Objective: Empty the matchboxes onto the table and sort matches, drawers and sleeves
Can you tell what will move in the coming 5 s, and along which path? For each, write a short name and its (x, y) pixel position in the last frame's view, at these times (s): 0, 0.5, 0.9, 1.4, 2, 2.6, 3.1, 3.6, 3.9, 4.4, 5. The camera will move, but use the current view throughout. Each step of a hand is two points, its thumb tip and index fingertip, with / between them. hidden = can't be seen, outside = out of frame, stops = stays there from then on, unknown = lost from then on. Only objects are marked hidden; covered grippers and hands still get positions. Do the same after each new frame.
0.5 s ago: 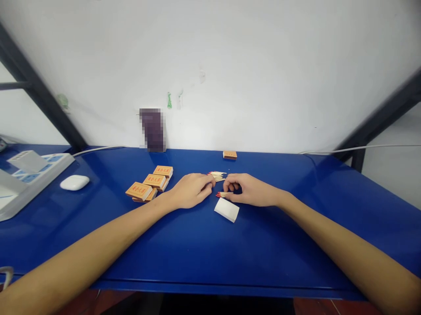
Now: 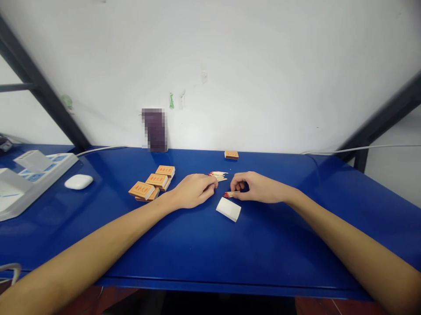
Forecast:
white matchbox drawer: (228, 209) (228, 209) (225, 202) (225, 200) (225, 201) (224, 201) (223, 201) stops
bunch of red-tipped matches: (230, 194) (232, 189) (230, 189) (228, 185) (231, 186) (228, 184) (223, 197) (222, 200) stops
left hand: (212, 187)/(215, 191) (222, 215)/(222, 202) (222, 217)/(216, 202) (216, 203)/(222, 198) (217, 201)/(218, 205) (218, 200)/(215, 203) (222, 211)/(216, 195) (218, 209)/(227, 194) (216, 207)/(229, 195) (216, 208)/(227, 196) (216, 208)/(226, 198)
right hand: (229, 198)/(234, 196) (231, 191)/(233, 192) (229, 191)/(232, 190) (228, 186)/(226, 187) (232, 186)/(232, 189) (228, 185)/(226, 186) (225, 199)/(221, 201) (233, 185)/(225, 182) (232, 186)/(232, 186) (230, 186)/(225, 184) (229, 187)/(226, 182)

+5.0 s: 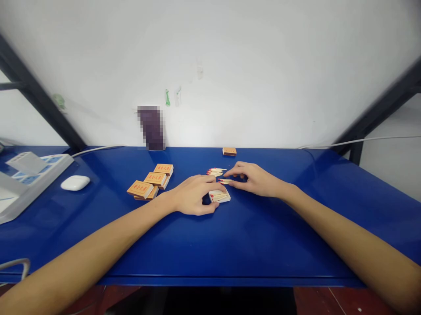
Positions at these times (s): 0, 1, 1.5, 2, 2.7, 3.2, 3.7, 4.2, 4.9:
bunch of red-tipped matches: (226, 182) (226, 184) (226, 183) (228, 184) (227, 182) (226, 181) (225, 188) (223, 195) (223, 198)
single red-tipped match: hidden hidden hidden hidden hidden (205, 159) (198, 154) stops
left hand: (216, 205)/(225, 195) (217, 199)/(224, 185) (215, 193)/(223, 184) (216, 194)/(223, 186) (219, 198)/(227, 190) (216, 184)/(222, 178) (213, 175)/(216, 180) (213, 175)/(216, 180) (208, 179)/(217, 180)
right hand: (228, 183)/(225, 179) (228, 183)/(227, 186) (229, 181)/(228, 186) (231, 182)/(232, 186) (228, 183)/(230, 187) (228, 179)/(231, 182) (229, 190)/(230, 192) (222, 196)/(224, 199) (227, 182)/(223, 181)

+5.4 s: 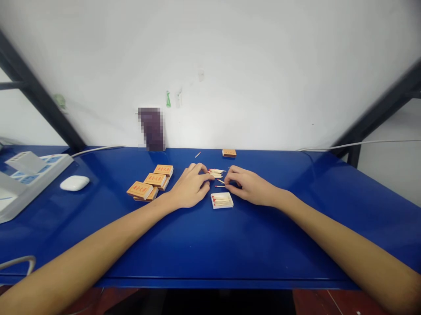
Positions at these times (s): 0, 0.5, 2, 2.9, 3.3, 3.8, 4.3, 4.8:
single red-tipped match: (198, 155) (198, 155) (198, 153) (217, 173) (214, 173) hidden hidden hidden
left hand: (208, 182)/(215, 180) (203, 174)/(209, 169) (195, 154)/(193, 157) (217, 174)/(217, 173) (210, 179)/(210, 177) (209, 180)/(210, 181) (210, 182)/(211, 184) (210, 181)/(215, 178)
right hand: (227, 185)/(227, 188) (230, 185)/(231, 188) (226, 179)/(217, 178) (219, 175)/(215, 176) (217, 176)/(214, 181) (215, 177)/(213, 184) (218, 175)/(216, 182) (223, 180)/(223, 188)

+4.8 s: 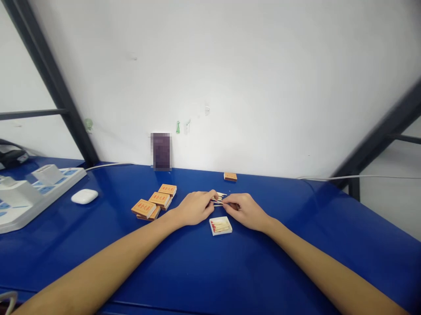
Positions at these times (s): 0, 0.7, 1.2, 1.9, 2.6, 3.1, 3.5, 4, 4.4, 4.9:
left hand: (212, 203)/(217, 201) (207, 195)/(211, 197) (208, 196)/(211, 199) (208, 196)/(212, 200) (211, 196)/(212, 200) (208, 198)/(212, 198) stops
right hand: (225, 204)/(225, 212) (224, 208)/(220, 206) (225, 206)/(221, 206) (223, 205)/(219, 202) (226, 205)/(221, 205) (226, 207)/(222, 207) (226, 205)/(221, 205) (227, 202)/(218, 199) stops

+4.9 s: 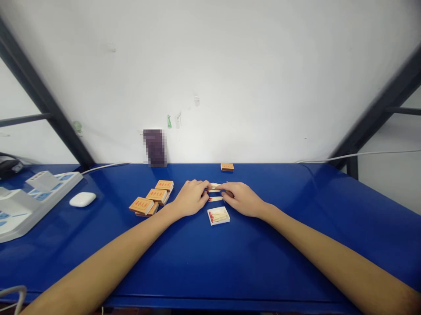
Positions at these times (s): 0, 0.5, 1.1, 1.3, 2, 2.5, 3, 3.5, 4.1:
left hand: (205, 192)/(210, 191) (205, 192)/(211, 189) (205, 193)/(211, 190) (206, 192)/(211, 189) (210, 189)/(211, 191) (207, 191)/(212, 194) (216, 197)/(213, 196) (213, 195)/(212, 196) (214, 195)/(213, 195)
right hand: (224, 193)/(214, 190) (223, 191)/(213, 190) (223, 191)/(214, 190) (223, 191)/(214, 190) (219, 194)/(214, 191) (221, 197)/(216, 194) (220, 196)/(218, 196) stops

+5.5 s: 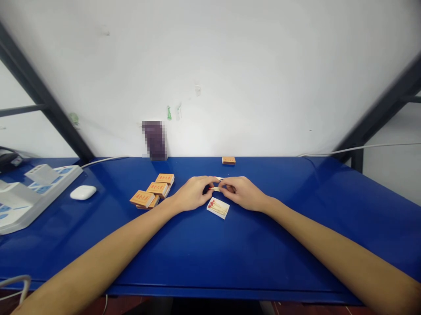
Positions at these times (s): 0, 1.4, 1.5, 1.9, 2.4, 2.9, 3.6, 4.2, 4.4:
left hand: (212, 190)/(221, 186) (216, 190)/(217, 191) (217, 190)/(217, 191) (214, 190)/(215, 192) (213, 190)/(214, 192) (213, 191)/(214, 193) (212, 191)/(220, 189) stops
right hand: (222, 190)/(221, 194) (221, 190)/(214, 188) (221, 190)/(214, 189) (221, 190)/(216, 191) (221, 190)/(212, 189) (220, 190)/(212, 189) (219, 190)/(219, 192) stops

